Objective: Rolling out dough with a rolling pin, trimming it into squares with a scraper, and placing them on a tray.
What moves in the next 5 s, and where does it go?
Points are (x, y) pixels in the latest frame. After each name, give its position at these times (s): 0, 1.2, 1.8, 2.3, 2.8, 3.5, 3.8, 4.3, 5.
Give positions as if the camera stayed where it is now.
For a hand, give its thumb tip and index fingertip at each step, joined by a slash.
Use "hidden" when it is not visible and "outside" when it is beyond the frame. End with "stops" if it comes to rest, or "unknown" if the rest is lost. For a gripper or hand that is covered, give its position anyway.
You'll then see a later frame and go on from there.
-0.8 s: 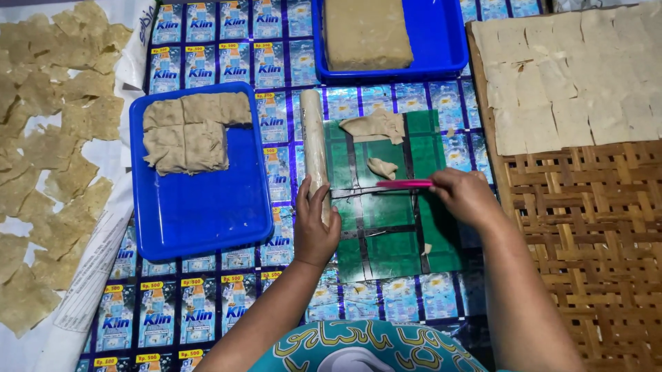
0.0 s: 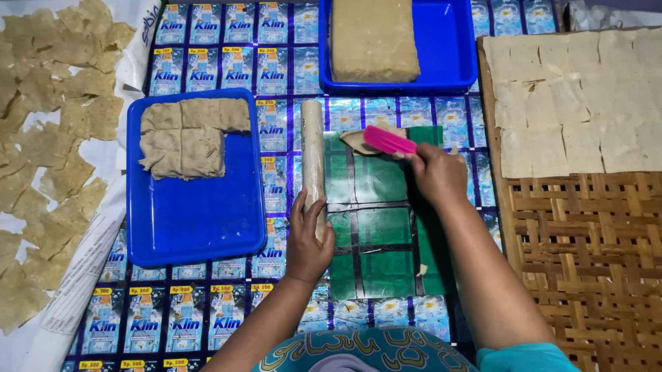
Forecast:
plastic-wrapped rolling pin: (313, 170) (375, 181) (377, 137) (377, 135) (374, 149) (374, 130) (375, 130) (370, 154) (373, 178)
pink plastic scraper: (403, 148) (413, 239) stops
flat piece of beige dough: (368, 141) (368, 141) (386, 137) (385, 145) (377, 144) (379, 139) (379, 140) (370, 141) (376, 148)
left hand: (328, 224)/(325, 200) (333, 211)/(334, 184) (362, 122)/(348, 104) (347, 113)/(343, 118) (344, 138)/(340, 122) (341, 112)/(335, 87) (339, 113)/(324, 82) (342, 156)/(336, 135) (344, 196)/(341, 168)
right hand: (410, 160)/(416, 157) (429, 182)/(436, 157) (407, 98)/(414, 75) (415, 103)/(426, 65) (412, 131)/(416, 107) (406, 102)/(408, 70) (399, 95)/(412, 60) (399, 143)/(407, 117) (398, 192)/(416, 159)

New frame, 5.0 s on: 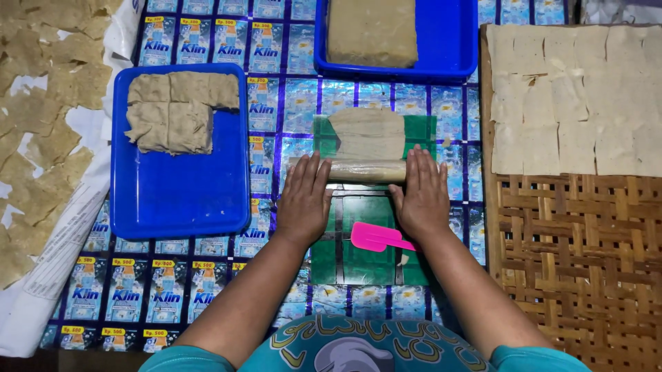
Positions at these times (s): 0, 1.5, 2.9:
plastic-wrapped rolling pin: (363, 170) (363, 160) (369, 115)
left hand: (331, 189)/(329, 159) (331, 175)/(330, 147) (336, 86)/(319, 54)
right hand: (388, 186)/(410, 152) (395, 163)/(406, 132) (396, 72)/(410, 40)

